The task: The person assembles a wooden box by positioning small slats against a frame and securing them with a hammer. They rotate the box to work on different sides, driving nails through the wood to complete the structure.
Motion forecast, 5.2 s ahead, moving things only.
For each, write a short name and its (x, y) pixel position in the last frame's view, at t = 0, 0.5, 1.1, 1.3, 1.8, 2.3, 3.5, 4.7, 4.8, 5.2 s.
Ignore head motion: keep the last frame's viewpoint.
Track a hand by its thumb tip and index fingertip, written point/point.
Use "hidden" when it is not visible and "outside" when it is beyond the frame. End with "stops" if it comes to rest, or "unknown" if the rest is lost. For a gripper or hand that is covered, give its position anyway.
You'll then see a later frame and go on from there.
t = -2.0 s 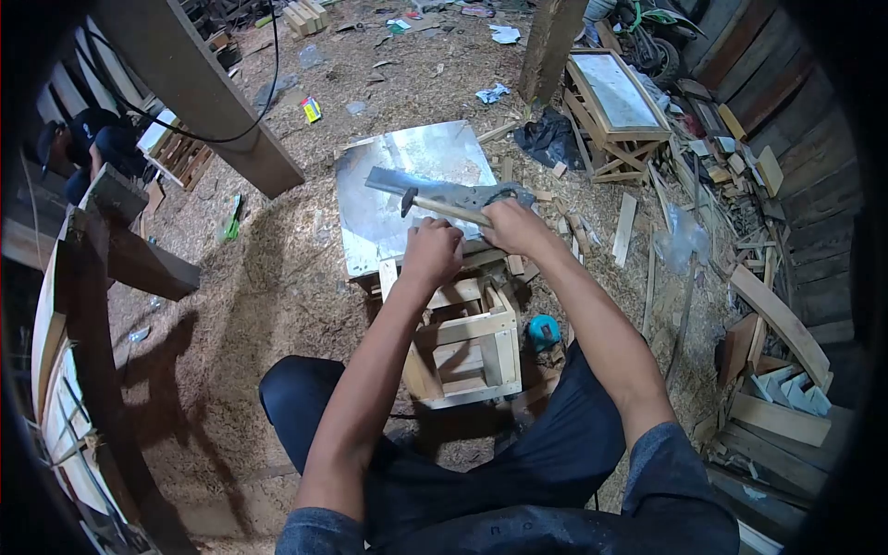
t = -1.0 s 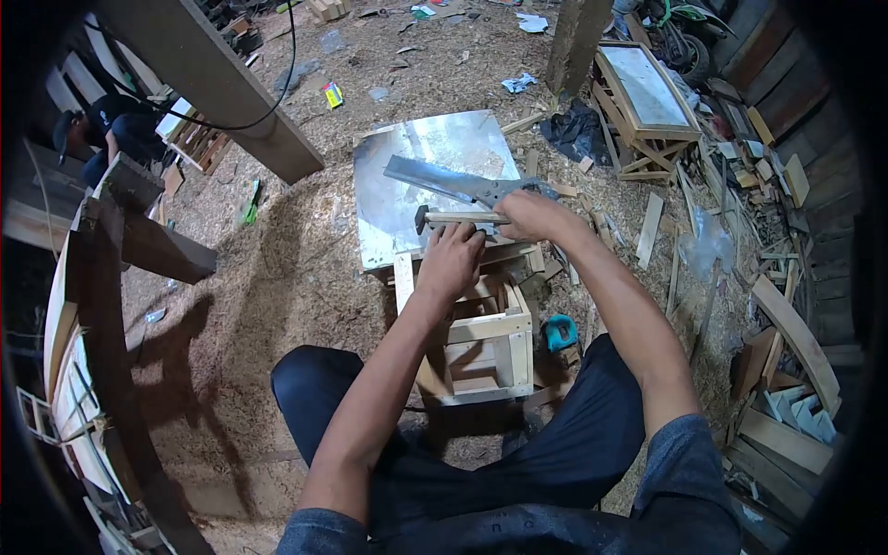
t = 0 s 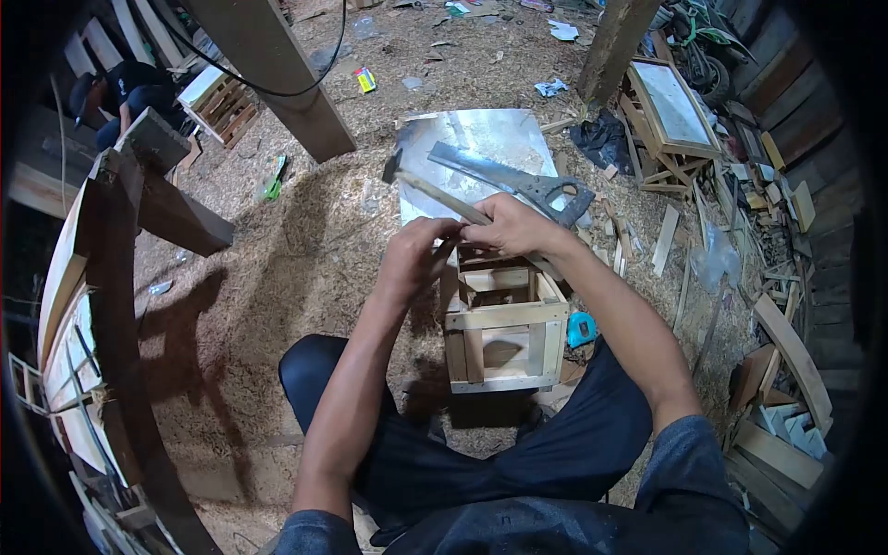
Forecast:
wooden-handled hammer: (447, 200) (450, 219) (450, 219) (449, 218) (457, 213) (457, 214) (472, 204) (490, 225) (489, 234) (474, 236)
grayish wooden slat: (502, 255) (506, 247) (507, 245) (505, 245) (508, 242) (511, 243) (504, 236) stops
left hand: (451, 240)/(453, 222) (450, 260)/(452, 263) (441, 256)/(443, 256) (430, 241)/(428, 231) (440, 233)/(439, 230) (446, 237)/(442, 232) stops
right hand: (462, 237)/(466, 239) (474, 246)/(474, 231) (475, 249)/(472, 231) (474, 248)/(472, 229) (474, 248)/(475, 225) (474, 248)/(476, 227) (491, 241)/(493, 223) (489, 272)/(507, 259) (465, 274)/(488, 260) (450, 270)/(470, 256)

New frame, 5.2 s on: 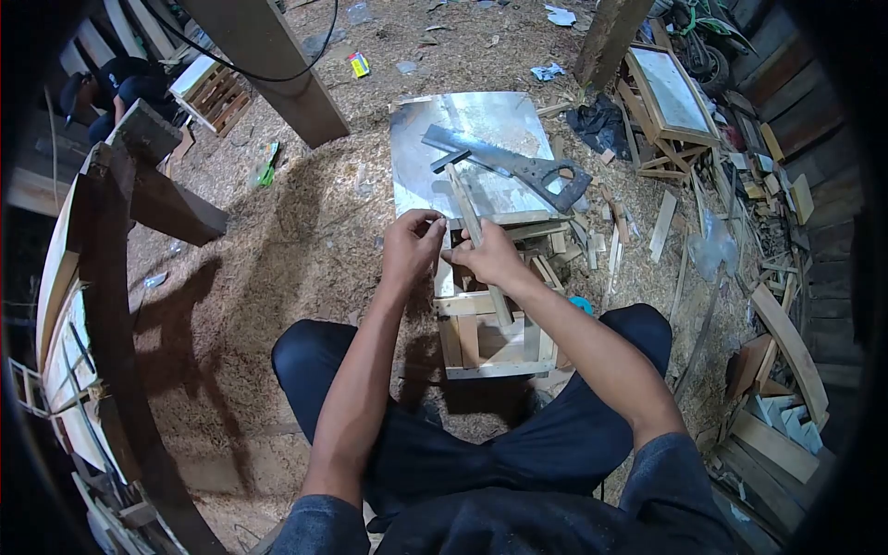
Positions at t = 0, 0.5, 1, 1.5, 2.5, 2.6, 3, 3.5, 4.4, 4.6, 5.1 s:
wooden-handled hammer: (469, 219) (469, 220) (480, 229) (479, 247) (474, 207) (480, 208) (481, 239) (476, 241) (441, 199) (438, 200) (450, 199)
left hand: (440, 223)/(438, 218) (438, 224)/(437, 217) (438, 228)/(437, 217) (439, 228)/(438, 217) (434, 233)/(422, 222) (441, 244)/(436, 249) (445, 237)/(454, 243) stops
right hand: (445, 254)/(465, 239) (448, 256)/(466, 238) (507, 269)/(506, 245) (507, 289)/(509, 259) (491, 248)/(495, 228) (504, 257)/(505, 231) (515, 292)/(515, 252) (510, 289)/(507, 254) (471, 227)/(466, 207) (470, 228)/(465, 207) (484, 229)/(480, 209)

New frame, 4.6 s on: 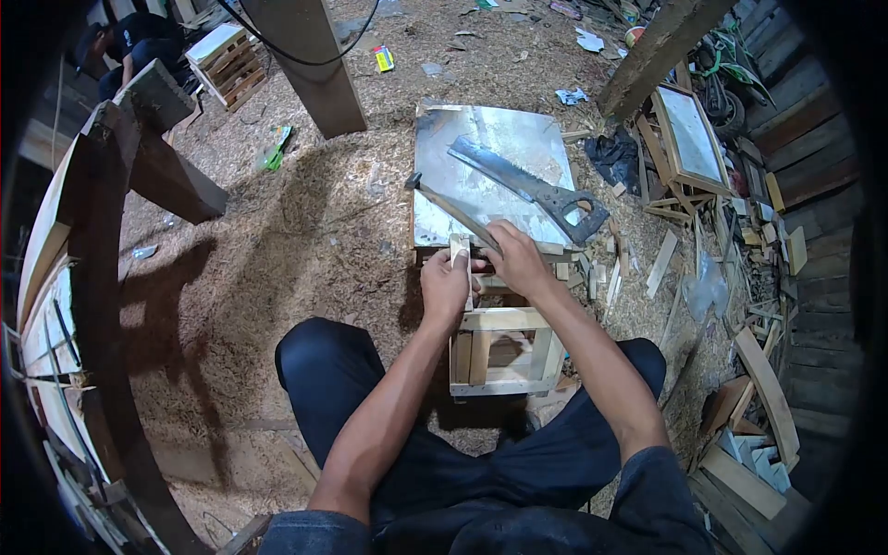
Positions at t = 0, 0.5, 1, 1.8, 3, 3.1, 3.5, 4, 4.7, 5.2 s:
wooden-handled hammer: (461, 216) (475, 219) (504, 263) (506, 272) (515, 275) (510, 271) (505, 270) (509, 266) (519, 254) (515, 266)
right hand: (489, 249)/(487, 228) (506, 255)/(504, 234) (534, 317)/(535, 289) (535, 332)/(537, 295) (542, 323)/(543, 291) (549, 319)/(543, 287) (544, 315)/(540, 279) (554, 312)/(546, 278) (561, 288)/(561, 267) (561, 291)/(557, 269)

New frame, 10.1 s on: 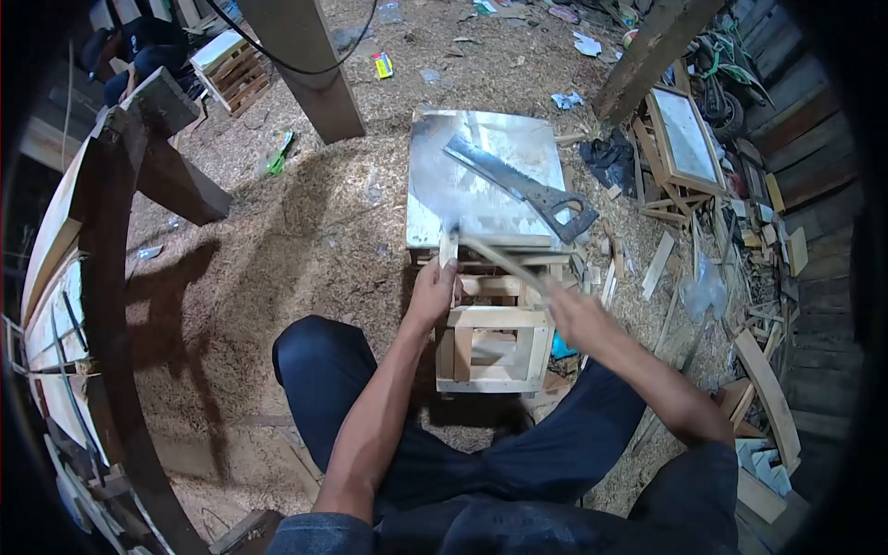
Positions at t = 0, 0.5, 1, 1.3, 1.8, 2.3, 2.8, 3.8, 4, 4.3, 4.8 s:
wooden-handled hammer: (502, 261) (498, 261) (470, 186) (463, 221) (459, 266) (536, 257) (577, 270) (602, 312) (573, 309) (581, 321) (473, 391)
wooden box frame: (493, 322) (494, 320) (496, 324) (496, 329) (491, 352) (483, 349) (489, 339) (484, 330) (485, 322) (479, 334) (474, 336)
grayish wooden slat: (504, 240) (504, 240) (493, 244) (494, 242) (502, 262) (486, 253) (490, 249) (485, 296) (489, 295) (484, 312) (493, 315)
left hand: (453, 259)/(459, 269) (452, 258)/(459, 268) (455, 257)/(460, 262) (452, 263)/(462, 264) (434, 292)/(449, 297) (428, 280)/(446, 281) (419, 308)/(454, 308) (433, 350)/(441, 324) (417, 321)/(441, 307) (443, 362)/(439, 330) (431, 346)/(443, 335)
right hand: (555, 304)/(547, 275) (547, 300)/(545, 267) (496, 238)/(504, 226) (498, 254)/(501, 237) (529, 278)/(526, 262) (540, 324)/(544, 326) (556, 303)/(544, 310) (549, 360)/(548, 336) (537, 349)/(542, 326) (544, 358)/(547, 358) (488, 418)/(501, 412)

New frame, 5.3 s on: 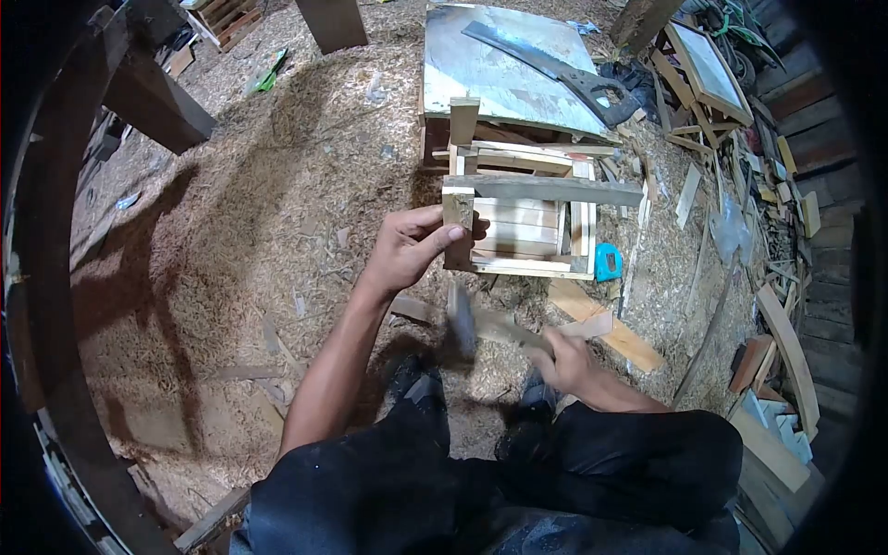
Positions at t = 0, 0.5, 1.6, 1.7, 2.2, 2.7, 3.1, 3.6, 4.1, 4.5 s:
wooden-handled hammer: (499, 332) (494, 347) (702, 173) (679, 134) (631, 168) (598, 184) (510, 28) (442, 109) (445, 116) (465, 180)
grayish wooden slat: (545, 189) (546, 181) (547, 172) (547, 172) (536, 180) (525, 182) (545, 184) (546, 193) (542, 185) (539, 186)
left hand: (461, 231)/(475, 220) (460, 218)/(480, 214) (411, 171)/(428, 157) (414, 134)/(426, 118) (463, 129)/(459, 98) (466, 197)/(477, 207) (472, 195)/(478, 207) stops
right hand: (526, 354)/(542, 350) (528, 364)/(542, 352) (652, 202)/(654, 171) (642, 177)/(637, 142) (612, 203)/(614, 175) (615, 205)/(607, 163) (543, 106)/(524, 84) (503, 167)/(467, 143) (513, 166)/(501, 152) (534, 205)/(538, 189)

